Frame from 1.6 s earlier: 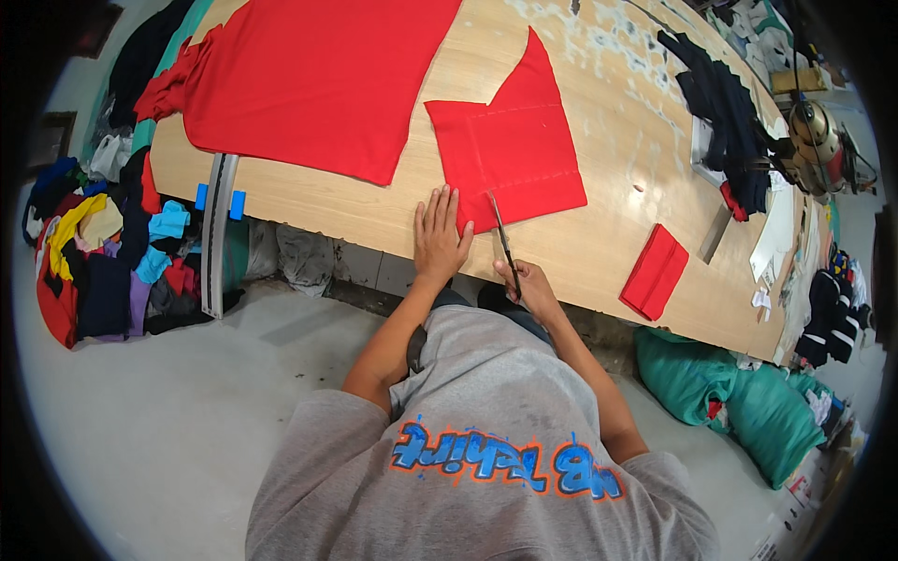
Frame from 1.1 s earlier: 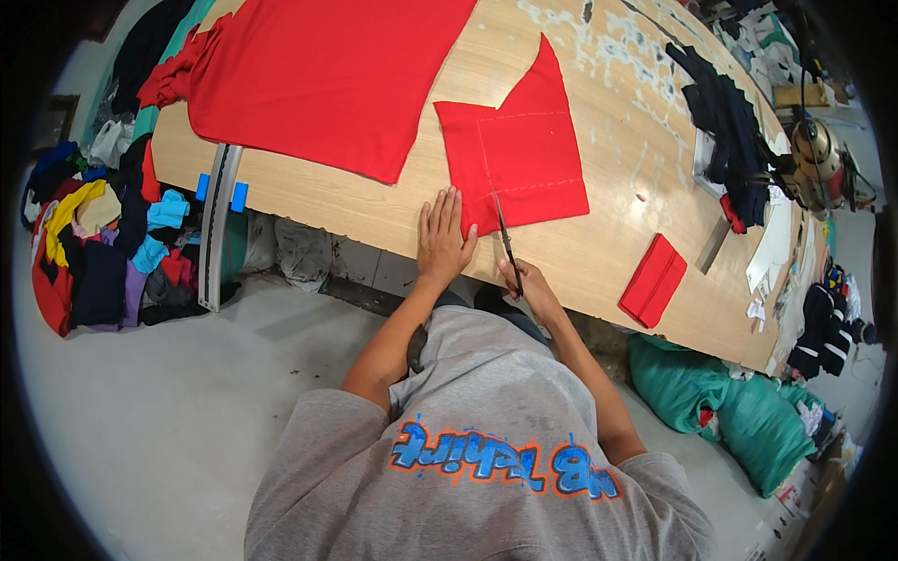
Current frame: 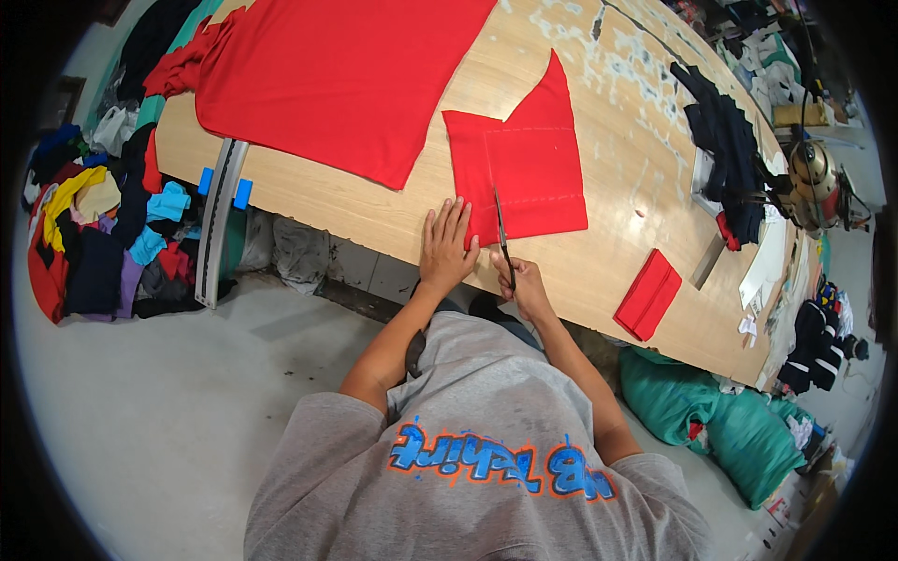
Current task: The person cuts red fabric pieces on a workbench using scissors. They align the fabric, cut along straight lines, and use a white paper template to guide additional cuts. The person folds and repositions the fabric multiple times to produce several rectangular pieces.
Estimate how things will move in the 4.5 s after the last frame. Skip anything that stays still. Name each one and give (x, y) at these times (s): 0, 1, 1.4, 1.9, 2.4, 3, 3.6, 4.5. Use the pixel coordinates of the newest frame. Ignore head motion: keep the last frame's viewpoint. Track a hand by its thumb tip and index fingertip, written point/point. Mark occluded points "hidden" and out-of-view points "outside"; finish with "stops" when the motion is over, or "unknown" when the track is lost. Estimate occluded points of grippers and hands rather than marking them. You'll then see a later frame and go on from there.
black-handled scissors: (504, 241) (500, 218) (500, 207) (501, 194) (500, 182) (497, 168) (490, 150) (567, 265)
chalk-marked red fabric panel: (529, 174) (528, 172) (530, 170) (530, 171) (529, 170) (531, 165) (531, 162) (547, 172)
narrow red fabric strip: hidden hidden hidden hidden hidden hidden (480, 177) (530, 259)
left hand: (476, 239)/(467, 204) (476, 241)/(467, 205) (476, 242)/(467, 205) (478, 242)/(468, 206) (478, 240)/(469, 205) (481, 242)/(471, 206) (479, 241)/(470, 206) (538, 273)/(533, 259)
right hand: (493, 254)/(503, 276) (488, 226)/(499, 249) (488, 214)/(499, 235) (488, 198)/(501, 221) (489, 184)/(503, 207) (486, 168)/(503, 191) (478, 149)/(498, 174) (565, 269)/(533, 267)

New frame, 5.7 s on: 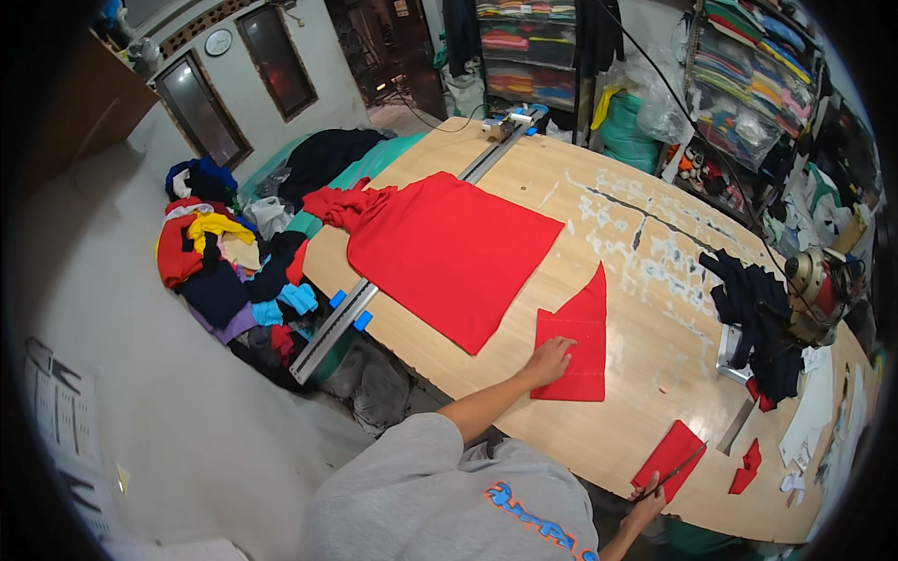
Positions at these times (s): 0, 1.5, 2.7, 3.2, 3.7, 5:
black-handled scissors: (665, 478) (529, 519) (532, 457) (544, 440) (546, 441) (560, 424)
chalk-marked red fabric panel: (574, 353) (553, 359) (556, 361) (552, 357) hidden (548, 354)
left hand: (568, 355)/(573, 343) (550, 374)/(568, 353) (547, 389)/(562, 368) (540, 393)/(553, 373) unknown
right hand: (661, 473)/(648, 486) (512, 513)/(510, 529) (520, 452)/(511, 470) (534, 438)/(523, 456) (532, 441)/(525, 463) (547, 425)/(539, 444)

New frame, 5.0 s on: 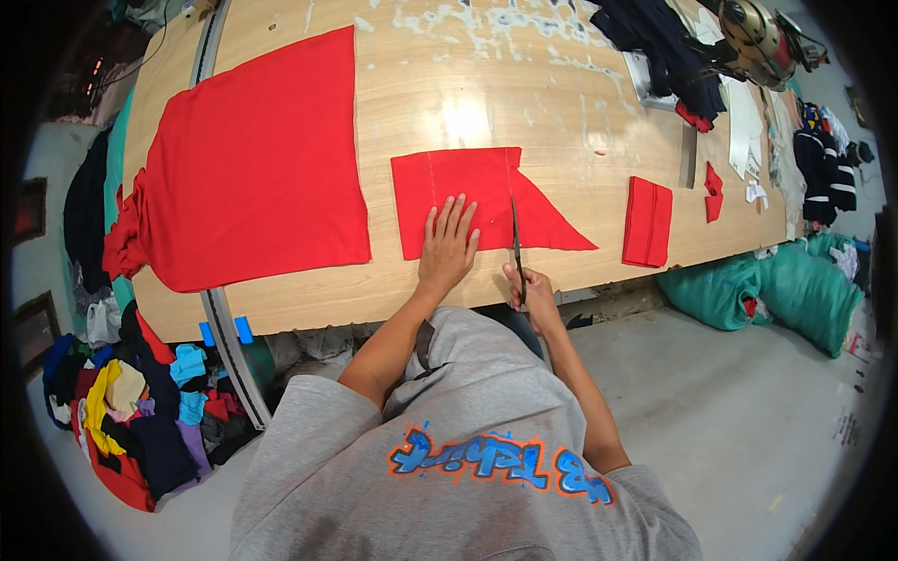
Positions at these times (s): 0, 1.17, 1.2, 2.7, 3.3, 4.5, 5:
black-handled scissors: (518, 251) (518, 226) (519, 224) (517, 197) (515, 191) (579, 235) (534, 255)
triangular red fabric offcut: hidden hidden hidden hidden (549, 213) (565, 217) (598, 213)
right hand: (507, 263)/(513, 285) (506, 235)/(513, 255) (505, 233)/(513, 253) (504, 206)/(514, 229) (502, 201)/(515, 221) (564, 253)/(574, 273) (526, 281)/(547, 295)

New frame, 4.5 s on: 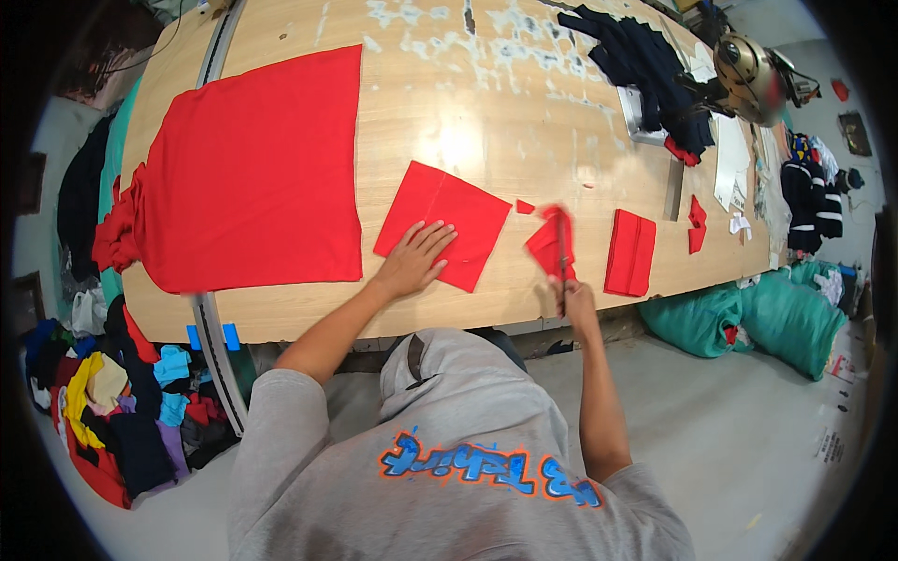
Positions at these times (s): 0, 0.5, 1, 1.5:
black-handled scissors: (563, 264) (519, 282) (530, 263) (542, 300)
chalk-marked red fabric panel: (443, 226) (439, 219) (452, 211) (458, 216)
triangular red fabric offcut: (550, 245) (582, 243) stops
left hand: (445, 262)/(453, 232) (478, 243)/(463, 211) (454, 257)/(473, 229) (477, 252)/(463, 216)
right hand: (548, 280)/(557, 300) (510, 307)/(529, 320) (522, 276)/(533, 296) (532, 314)/(547, 330)

